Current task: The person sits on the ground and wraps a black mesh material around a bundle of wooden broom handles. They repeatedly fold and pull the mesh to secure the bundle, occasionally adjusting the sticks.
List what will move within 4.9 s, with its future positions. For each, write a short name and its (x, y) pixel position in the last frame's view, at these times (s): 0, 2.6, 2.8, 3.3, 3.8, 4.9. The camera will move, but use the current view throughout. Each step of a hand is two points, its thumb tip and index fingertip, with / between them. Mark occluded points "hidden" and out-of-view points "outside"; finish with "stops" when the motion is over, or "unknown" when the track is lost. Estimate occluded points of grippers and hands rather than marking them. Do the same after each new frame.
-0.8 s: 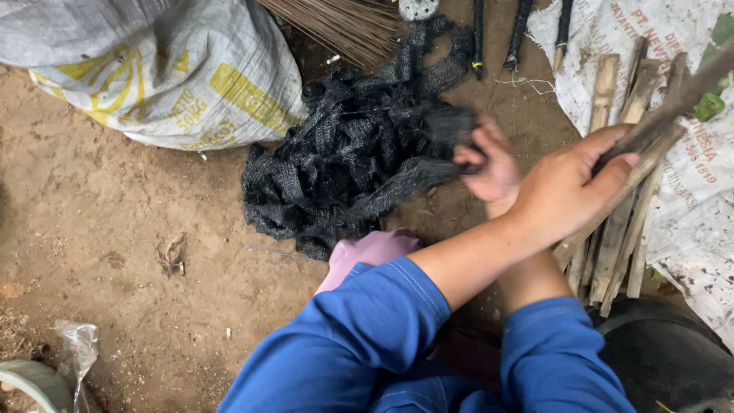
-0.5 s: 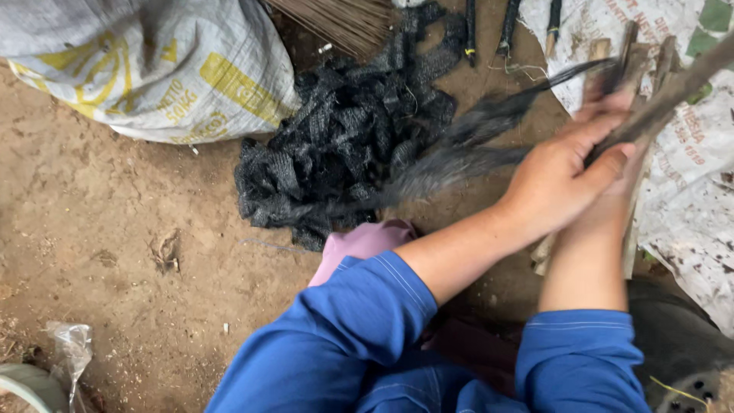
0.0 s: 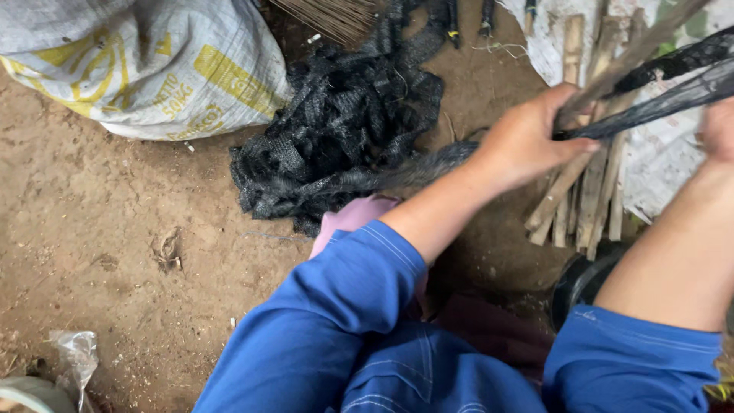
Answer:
flat bamboo stick: (608, 78) hidden (488, 45) (564, 111) (624, 184) (573, 177)
black mesh strip: (631, 112) (664, 262) (606, 224) (697, 241) (662, 199) (545, 288)
right hand: outside outside/(719, 353) (661, 372)/(663, 356) (653, 272)/(708, 224) (635, 210)/(651, 198) (522, 327)/(521, 320)

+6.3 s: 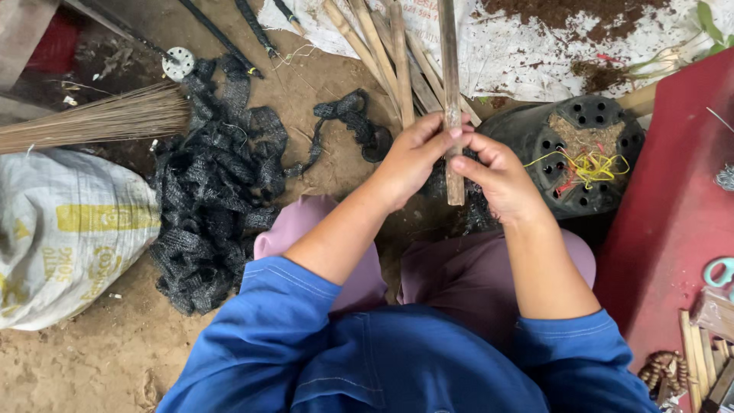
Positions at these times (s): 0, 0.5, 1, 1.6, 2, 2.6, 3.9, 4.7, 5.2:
flat bamboo stick: (451, 75) (457, 81) (371, 94) (329, 118) (339, 72) (368, 79) (299, 78) (396, 97) (385, 84)
black mesh strip: (442, 178) (438, 184) (418, 212) (418, 185) (418, 92) (421, 93) (381, 163) (454, 127) (552, 111)
left hand: (453, 126)/(465, 116) (427, 104)/(452, 114) outside (282, 58)/(314, 75) (334, 75)/(356, 93) (381, 102)/(388, 89) (327, 81)/(327, 78) (408, 113)/(406, 94) (413, 109)/(418, 100)
right hand: (454, 163)/(448, 152) (453, 182)/(450, 169) (431, 242)/(435, 232) (455, 178)/(447, 169) (431, 83)/(421, 71) (441, 93)/(426, 49) (380, 136)/(379, 119) (466, 80)/(482, 74) (614, 86)/(634, 86)

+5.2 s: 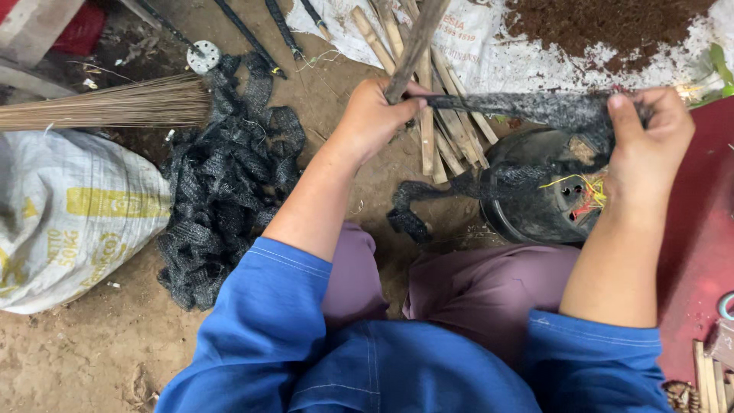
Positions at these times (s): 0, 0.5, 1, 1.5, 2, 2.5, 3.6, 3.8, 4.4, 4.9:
flat bamboo stick: (401, 80) (460, 120) (479, 126) (489, 147) (476, 131) (470, 115) (446, 158) (446, 162) (430, 137) (400, 133)
black mesh strip: (550, 120) (444, 182) (531, 127) (522, 106) (507, 97) (497, 84) (477, 118) (472, 120) (445, 101) (459, 100)
left hand: (425, 106)/(431, 98) (465, 143)/(460, 135) (473, 130)/(480, 146) (489, 144)/(481, 175) (478, 130)/(469, 160) (477, 110)/(474, 136) (476, 114)/(478, 92) (478, 116)/(483, 85) (431, 82)/(437, 57) (393, 75)/(395, 51)
right hand: (608, 105)/(626, 106) (464, 155)/(481, 109) (555, 80)/(570, 79) (525, 94)/(537, 83) (537, 97)/(533, 75) (517, 78)/(526, 59) (491, 106)/(515, 86) (490, 106)/(509, 90) (449, 126)/(440, 95) (489, 97)/(484, 102)

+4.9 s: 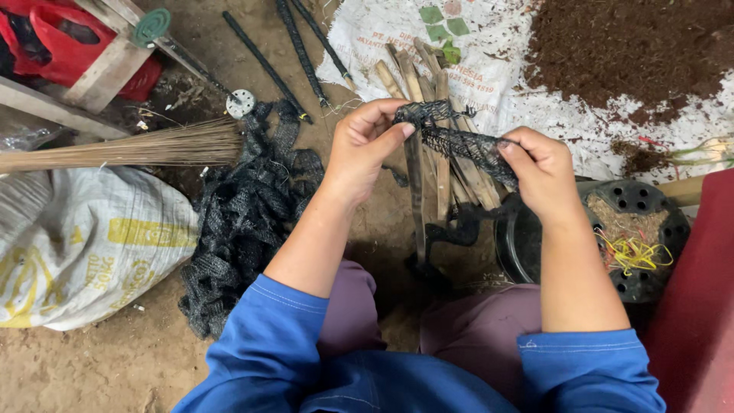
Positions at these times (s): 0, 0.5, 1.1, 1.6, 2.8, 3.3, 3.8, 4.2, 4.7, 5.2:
flat bamboo stick: (415, 184) (429, 203) (423, 189) (426, 190) (424, 182) (420, 214) (409, 223) (411, 211) (419, 194) (460, 194)
black mesh strip: (476, 151) (512, 158) (512, 171) (474, 183) (487, 161) (486, 169) (475, 175) (432, 169) (410, 154) (405, 147)
left hand: (409, 129)/(412, 107) (427, 149)/(438, 126) (432, 156)/(437, 132) (438, 156)/(442, 136) (419, 141)/(415, 126) (430, 177)/(443, 143) (422, 173)/(432, 156) (413, 152)/(423, 130) (409, 144)/(411, 122) (396, 136)/(395, 110)
right hand: (508, 146)/(503, 151) (539, 123)/(527, 125) (533, 134)/(546, 129) (460, 157)/(467, 148) (494, 130)/(499, 133) (499, 127)/(503, 130) (503, 144)/(507, 138) (451, 192)/(447, 186) (399, 205)/(400, 203) (406, 212)/(389, 175)

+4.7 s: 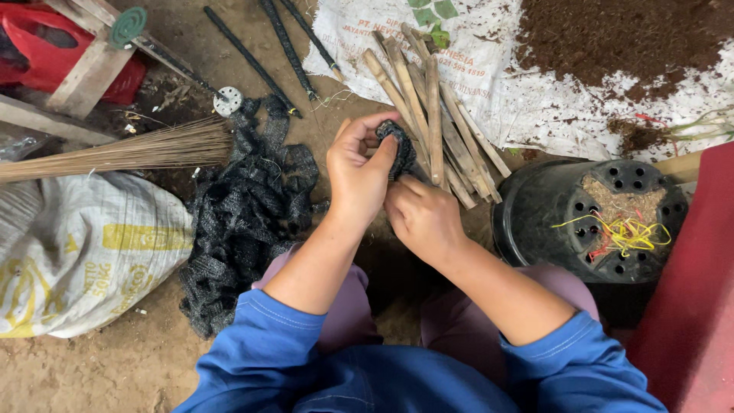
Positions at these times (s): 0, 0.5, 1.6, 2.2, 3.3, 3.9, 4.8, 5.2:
flat bamboo stick: (407, 189) (448, 187) (419, 183) (431, 193) (440, 194) (429, 199) (431, 186) (425, 192)
black mesh strip: (396, 149) (391, 142) (412, 160) (418, 174) (426, 163) (426, 162) (428, 152) (423, 161)
left hand: (394, 139)/(395, 117) (381, 132)/(378, 106) (409, 148)/(413, 118) (413, 153)/(400, 135) (421, 158)/(415, 147) (415, 149)/(416, 139) (418, 158)/(428, 133) (419, 140)/(424, 136)
right hand: (388, 201)/(389, 199) (395, 208)/(376, 172) (417, 157)/(419, 128) (430, 159)/(429, 146) (433, 156)/(432, 147) (428, 157)/(430, 137) (438, 150)/(446, 133) (439, 155)/(442, 136)

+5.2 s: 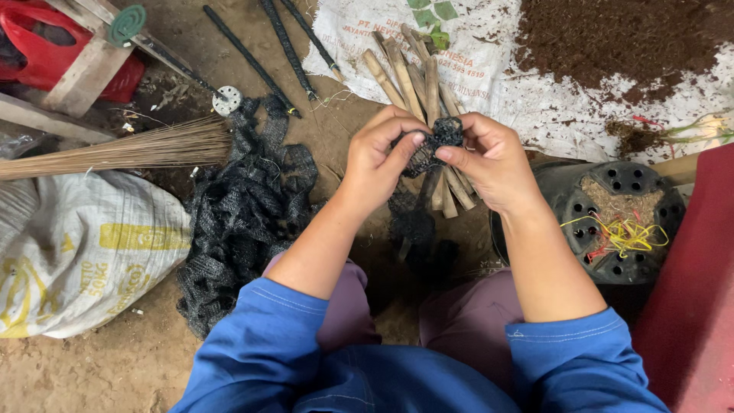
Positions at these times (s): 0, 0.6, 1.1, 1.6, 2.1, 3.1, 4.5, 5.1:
flat bamboo stick: (427, 189) (424, 183) (423, 190) (427, 185) (429, 191) (432, 191) (418, 205) (420, 187)
black mesh strip: (424, 158) (420, 158) (415, 161) (422, 162) (420, 163) (414, 173) (449, 172) (415, 143)
left hand: (421, 138)/(427, 133) (410, 130)/(414, 122) (400, 140)/(399, 139) (407, 140)/(411, 127) (423, 146)/(412, 130) (419, 150)/(422, 127) (416, 158)/(418, 137) (404, 134)/(393, 121)
right hand: (440, 153)/(444, 134) (436, 150)/(436, 134) (434, 147)/(438, 130) (434, 148)/(431, 129) (441, 141)/(441, 123) (437, 153)/(443, 145) (459, 138)/(463, 139) (426, 144)/(439, 143)

